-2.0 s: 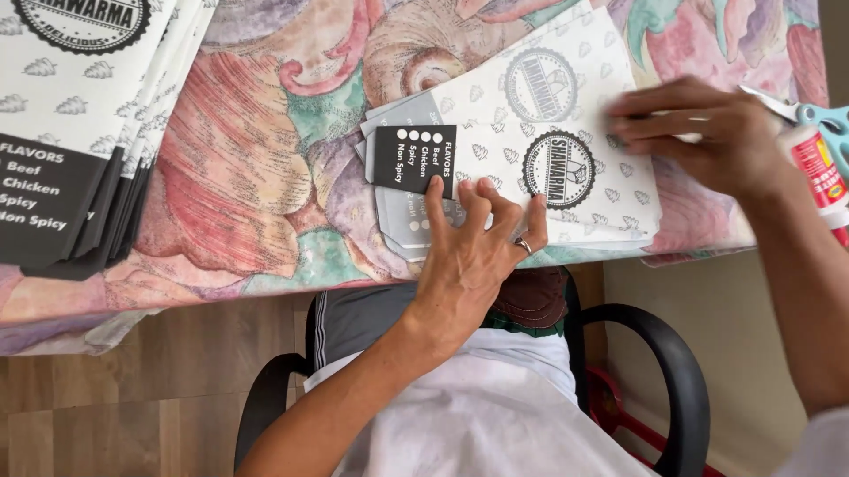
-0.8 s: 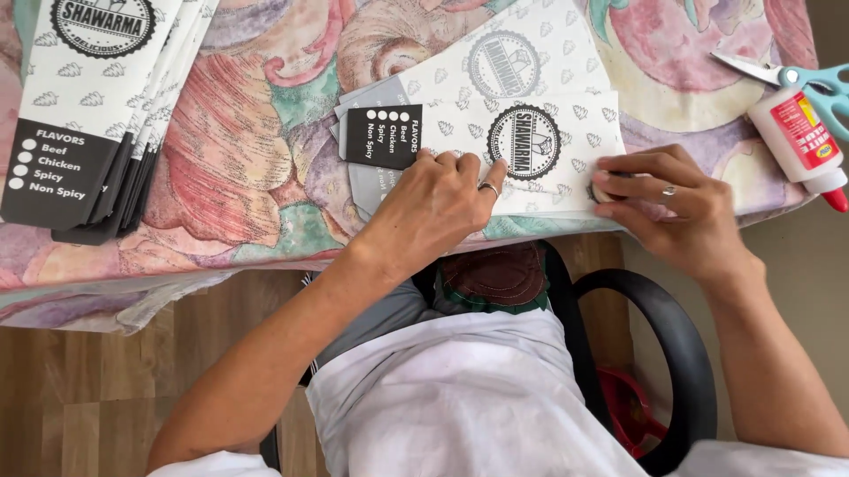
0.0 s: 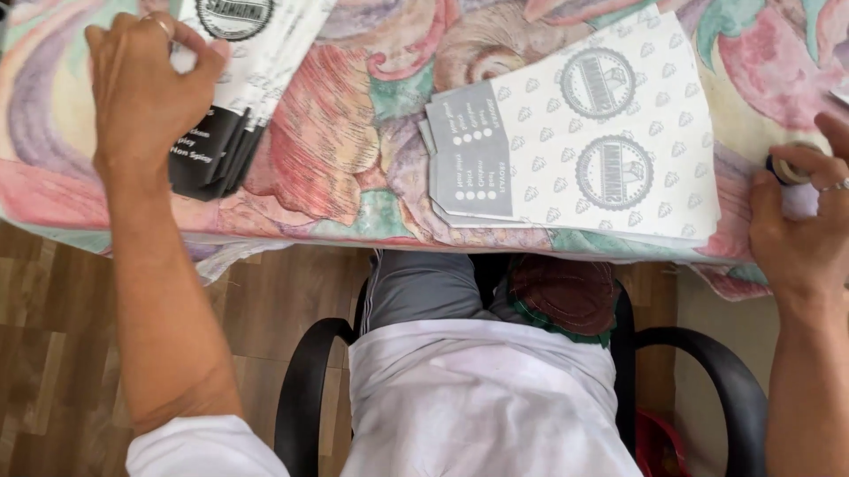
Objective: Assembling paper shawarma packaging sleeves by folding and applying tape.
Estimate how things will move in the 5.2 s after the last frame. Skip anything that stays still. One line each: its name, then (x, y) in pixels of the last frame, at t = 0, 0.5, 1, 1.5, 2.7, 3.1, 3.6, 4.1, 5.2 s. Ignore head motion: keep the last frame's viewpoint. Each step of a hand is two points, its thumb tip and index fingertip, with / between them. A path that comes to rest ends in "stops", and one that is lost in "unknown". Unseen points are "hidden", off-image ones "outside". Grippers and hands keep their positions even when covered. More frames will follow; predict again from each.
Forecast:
left hand: (219, 47)/(201, 66) (274, 116)/(209, 45) (485, 216)/(488, 192) (486, 217)/(486, 192) (486, 216)/(486, 192) (488, 214)/(483, 191) (486, 200)/(478, 197) (495, 210)/(479, 193) (461, 191)/(450, 192)
right hand: (769, 172)/(780, 155) (605, 227)/(607, 210) (607, 223)/(607, 213) (609, 213)/(613, 211) (570, 213)/(576, 207) (572, 208)/(579, 208) (579, 197)/(587, 201) (576, 194)/(582, 200) (523, 195)/(523, 197)

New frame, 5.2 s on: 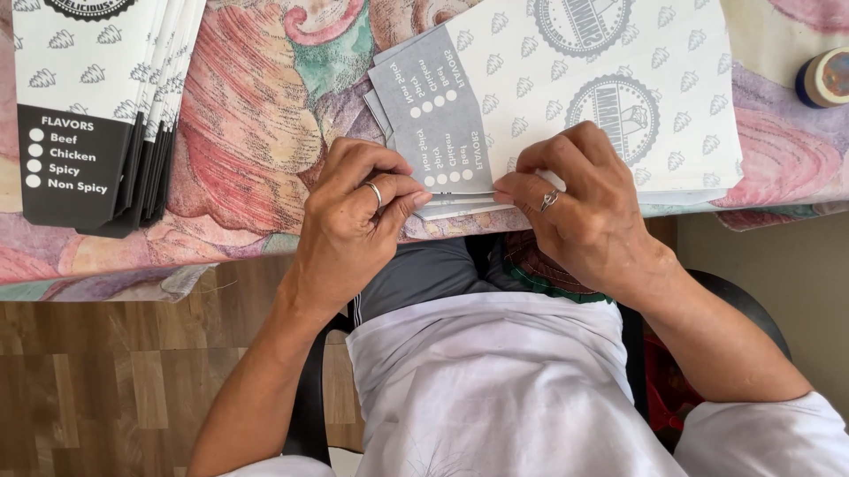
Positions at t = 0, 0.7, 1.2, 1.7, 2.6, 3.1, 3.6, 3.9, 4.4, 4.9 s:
printed paper shawarma sleeve: (560, 85) (556, 72) (558, 63) (568, 70) (569, 82) (588, 80) (587, 81) (591, 83) (598, 81) (587, 82)
small round cream-and-blue jar: (825, 78) (825, 78) (825, 78) (825, 78) (825, 78) (825, 78) (825, 78) (825, 78) (825, 78) (636, 181)
left hand: (429, 185)/(416, 188) (425, 163)/(407, 178) (392, 181)/(435, 164) (465, 217)/(488, 180) (517, 275)/(577, 179) (471, 195)/(602, 175) (479, 196)/(613, 173) (455, 193)/(617, 177) (477, 195)/(613, 172) (494, 198)/(607, 169)
right hand: (505, 178)/(505, 181) (497, 166)/(513, 167) (495, 161)/(511, 159) (579, 167)/(585, 167) (591, 174)/(624, 164) (649, 170)/(655, 162) (691, 168)/(701, 168) (681, 165)/(696, 166) (807, 114)/outside (636, 205)/(642, 180)

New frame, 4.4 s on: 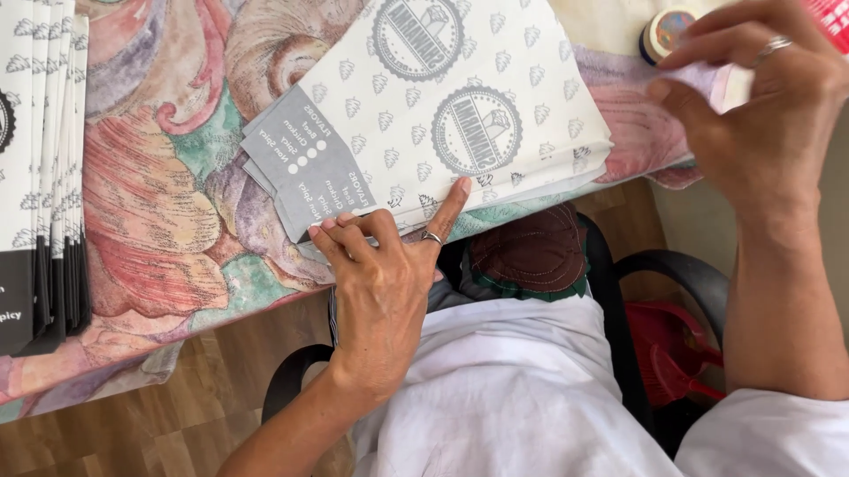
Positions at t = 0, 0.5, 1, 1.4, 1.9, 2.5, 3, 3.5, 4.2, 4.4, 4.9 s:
printed paper shawarma sleeve: (427, 106) (423, 108) (420, 108) (422, 104) (420, 103) (406, 106) (380, 112) (378, 118) (389, 115) stops
small round cream-and-blue jar: (669, 36) (499, 186) (676, 102) (537, 152) (574, 146) (545, 164) (405, 209) (360, 210) (251, 249) hidden hidden
left hand: (357, 235)/(469, 184) (377, 231)/(464, 182) (351, 236)/(464, 179) (351, 234)/(460, 178) (353, 231)/(464, 175) (379, 229)/(459, 175) (347, 239)/(374, 207) (445, 266)/(370, 208) (263, 254)/(244, 240) (414, 216)/(404, 202) (405, 221)/(388, 211)
right hand: (648, 80)/(673, 57) (498, 210)/(493, 186) (645, 113)/(661, 95) (537, 164)/(544, 152) (566, 172)/(574, 152) (539, 189)/(547, 178) (412, 231)/(405, 212) (391, 225)/(350, 171) (448, 212)/(433, 206) stops

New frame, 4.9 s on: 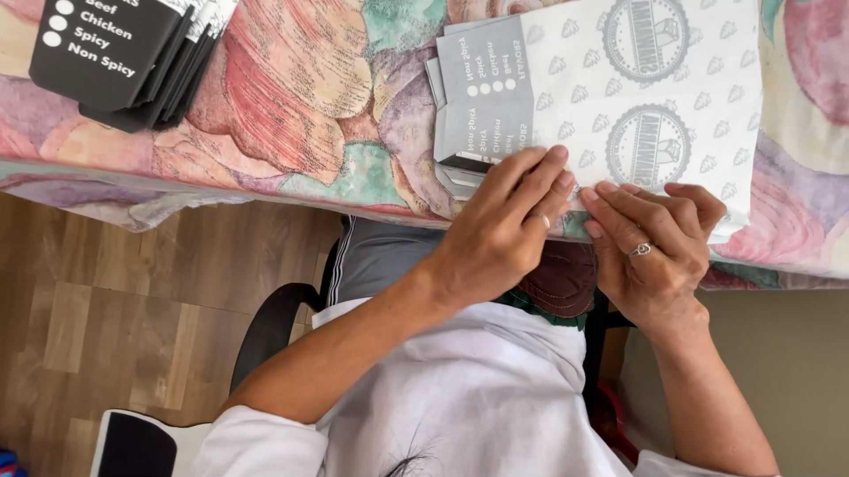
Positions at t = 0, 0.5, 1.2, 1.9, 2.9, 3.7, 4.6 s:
printed paper shawarma sleeve: (605, 95) (613, 93) (625, 97) (613, 73) (615, 117) (620, 125) (627, 126)
left hand: (570, 198)/(564, 181) (451, 140)/(449, 158) (528, 142)/(526, 144) (551, 196)/(531, 132) (563, 205)/(497, 199) (475, 110)/(469, 150) (493, 109)/(505, 124)
right hand: (596, 212)/(587, 197) (600, 190)/(591, 190) (589, 180)/(601, 187) (604, 144)/(581, 156) (570, 141)/(569, 140) (586, 166)/(589, 165) (685, 201)/(690, 208)

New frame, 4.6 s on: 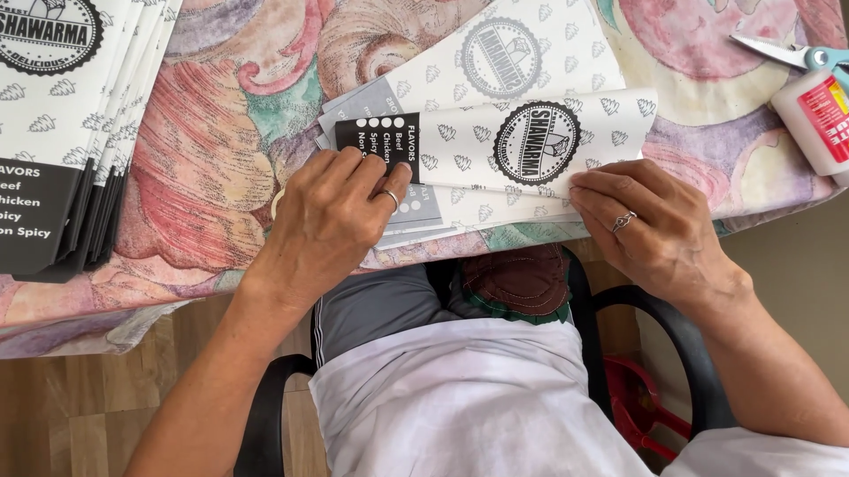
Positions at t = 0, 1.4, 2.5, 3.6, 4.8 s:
printed paper shawarma sleeve: (497, 146) (499, 151) (509, 140) (461, 148) (474, 157)
small round cream-and-blue jar: (283, 205) (283, 205) (283, 205) (616, 108) (349, 142)
left hand: (379, 164)/(393, 174) (416, 172)/(428, 191) (488, 260)/(465, 216) (426, 224)/(494, 177) (441, 226)/(502, 184)
right hand: (574, 193)/(579, 199) (600, 201)/(600, 202) (329, 244)/(310, 197) (622, 122)/(615, 96) (374, 151)/(335, 147)

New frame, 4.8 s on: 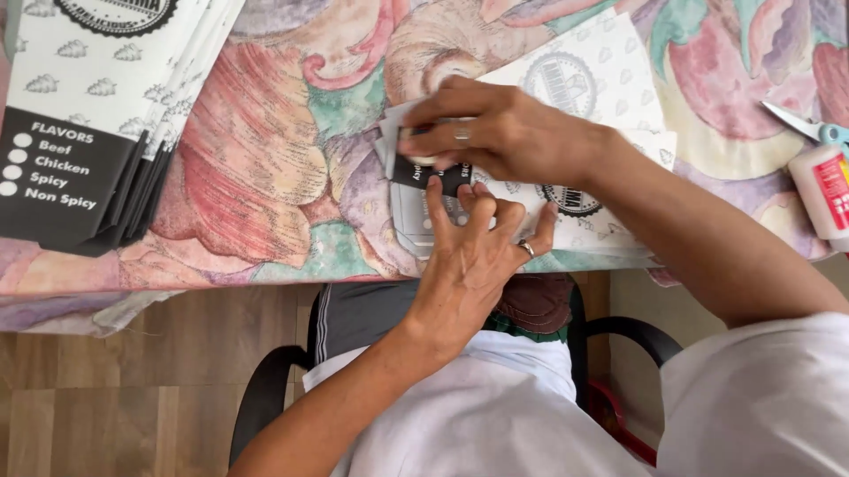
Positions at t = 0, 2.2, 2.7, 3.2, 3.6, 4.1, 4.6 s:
printed paper shawarma sleeve: (537, 175) (104, 77) stops
small round cream-and-blue jar: (417, 143) (711, 117) (682, 105) (680, 83) (664, 82) (723, 92) (723, 92)
left hand: (481, 235)/(552, 203) (147, 108)/(59, 86) (194, 160)/(78, 71) (442, 237)/(447, 199) (433, 191)/(395, 135) (417, 213)/(401, 160) (429, 225)/(402, 163)
right hand: (434, 155)/(404, 146) (708, 123)/(716, 94) (653, 147)/(658, 140) (592, 256)/(598, 215) (663, 92)/(668, 68) (607, 206)/(618, 185) (633, 183)/(668, 139)

